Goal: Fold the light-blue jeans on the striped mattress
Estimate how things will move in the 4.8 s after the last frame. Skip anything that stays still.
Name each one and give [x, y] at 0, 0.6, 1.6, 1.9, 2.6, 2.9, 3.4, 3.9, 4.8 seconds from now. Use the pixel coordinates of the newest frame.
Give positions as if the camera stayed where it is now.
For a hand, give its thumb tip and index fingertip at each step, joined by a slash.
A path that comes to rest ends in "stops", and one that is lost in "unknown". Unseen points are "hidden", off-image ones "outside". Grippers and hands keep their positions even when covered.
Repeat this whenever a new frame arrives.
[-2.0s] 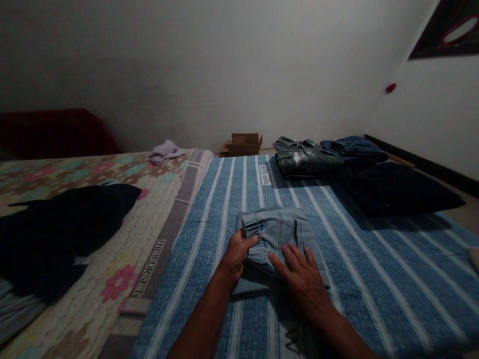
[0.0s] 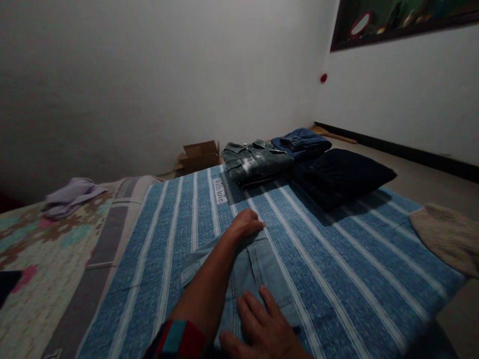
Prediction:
left hand: [265, 226]/[258, 228] [260, 230]/[263, 232] [256, 227]/[262, 223] [256, 226]/[262, 222] [262, 227]/[254, 230] [264, 225]/[254, 226] [264, 226]/[255, 224] [266, 224]/[263, 224] [263, 216]/[261, 217]
right hand: [230, 343]/[224, 332] [298, 316]/[287, 319] [290, 307]/[289, 322] [293, 311]/[290, 324] [291, 308]/[289, 320] [292, 308]/[289, 320] [293, 308]/[289, 319] [234, 325]/[240, 296] [239, 328]/[229, 295]

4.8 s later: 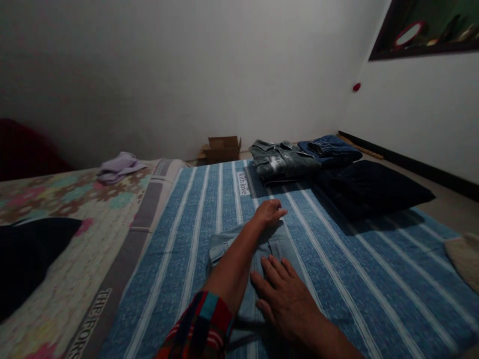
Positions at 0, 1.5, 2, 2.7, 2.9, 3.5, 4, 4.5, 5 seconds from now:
light-blue jeans: [254, 267] [251, 277] [251, 277] [251, 277] [251, 277] [251, 277] [251, 277] [253, 283] [251, 285]
left hand: [285, 211]/[282, 211] [246, 269]/[248, 246] [243, 265]/[247, 244] [242, 265]/[246, 243] [243, 265]/[246, 244] [243, 265]/[247, 244] [245, 269]/[246, 247] [223, 259]/[215, 247] [212, 254]/[216, 253]
right hand: [256, 304]/[250, 274] [259, 300]/[249, 274] [257, 300]/[248, 271] [256, 300]/[248, 271] [256, 300]/[248, 271] [257, 300]/[248, 270] [255, 313]/[251, 274] [257, 304]/[243, 280] [265, 295]/[246, 274]

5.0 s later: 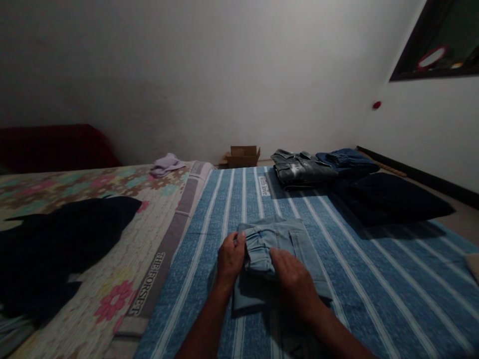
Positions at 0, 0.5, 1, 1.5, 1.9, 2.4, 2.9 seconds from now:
light-blue jeans: [275, 257] [284, 257] [305, 260] [302, 255] [291, 250] [285, 252] [285, 252]
left hand: [242, 233]/[243, 235] [242, 238]/[233, 235] [249, 245]/[243, 250] [249, 235]/[242, 237] [239, 229]/[232, 228] [236, 238]/[228, 227] [272, 259]/[260, 239]
right hand: [284, 272]/[269, 252] [317, 243]/[314, 227] [370, 264]/[371, 262] [369, 267]/[374, 262] [360, 260]/[365, 248] [367, 257]/[377, 249] [336, 233]/[347, 242]

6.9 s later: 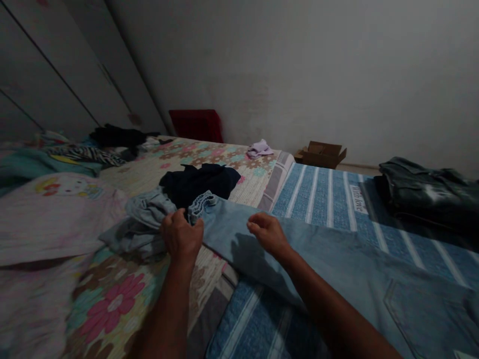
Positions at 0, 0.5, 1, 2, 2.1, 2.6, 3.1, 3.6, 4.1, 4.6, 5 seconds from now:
light-blue jeans: [329, 271] [336, 269] [337, 267] [338, 272] [341, 277] [380, 294] [374, 291] [373, 294] [363, 288] [360, 286] [356, 285]
left hand: [198, 217]/[185, 210] [205, 206]/[201, 202] [196, 191]/[189, 192] [200, 181]/[196, 179] [207, 175]/[201, 173] [322, 193]/[320, 184] [406, 324]/[388, 294] [318, 266]/[318, 257] [314, 266]/[308, 246] [309, 263]/[302, 241] [303, 259]/[298, 243]
right hand: [247, 224]/[248, 227] [299, 271]/[293, 264] [291, 277]/[287, 256] [255, 264]/[269, 236] [252, 272]/[267, 243] [350, 235]/[316, 231] [373, 269]/[368, 257] [374, 262]/[380, 252] [381, 276]/[390, 257] stops

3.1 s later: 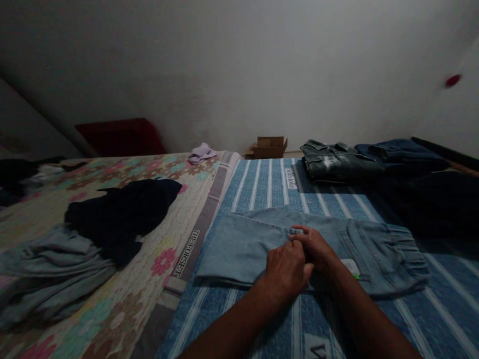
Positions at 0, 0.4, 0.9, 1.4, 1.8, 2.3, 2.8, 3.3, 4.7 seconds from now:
light-blue jeans: [311, 251] [313, 254] [307, 252] [305, 252] [302, 252] [306, 251] [299, 248] [303, 251] [308, 253]
left hand: [310, 266]/[302, 250] [256, 250]/[256, 242] [256, 252]/[252, 236] [253, 250]/[247, 233] [247, 250]/[243, 236] [278, 295]/[285, 281] [275, 288]/[286, 276] [280, 294]/[289, 284] [279, 288]/[282, 266]
right hand: [289, 236]/[290, 228] [294, 230]/[301, 220] [301, 239]/[308, 221] [301, 239]/[308, 224] [300, 239]/[307, 224] [300, 240]/[308, 226] [300, 242]/[314, 226] [302, 243]/[311, 226] [302, 244]/[310, 227]

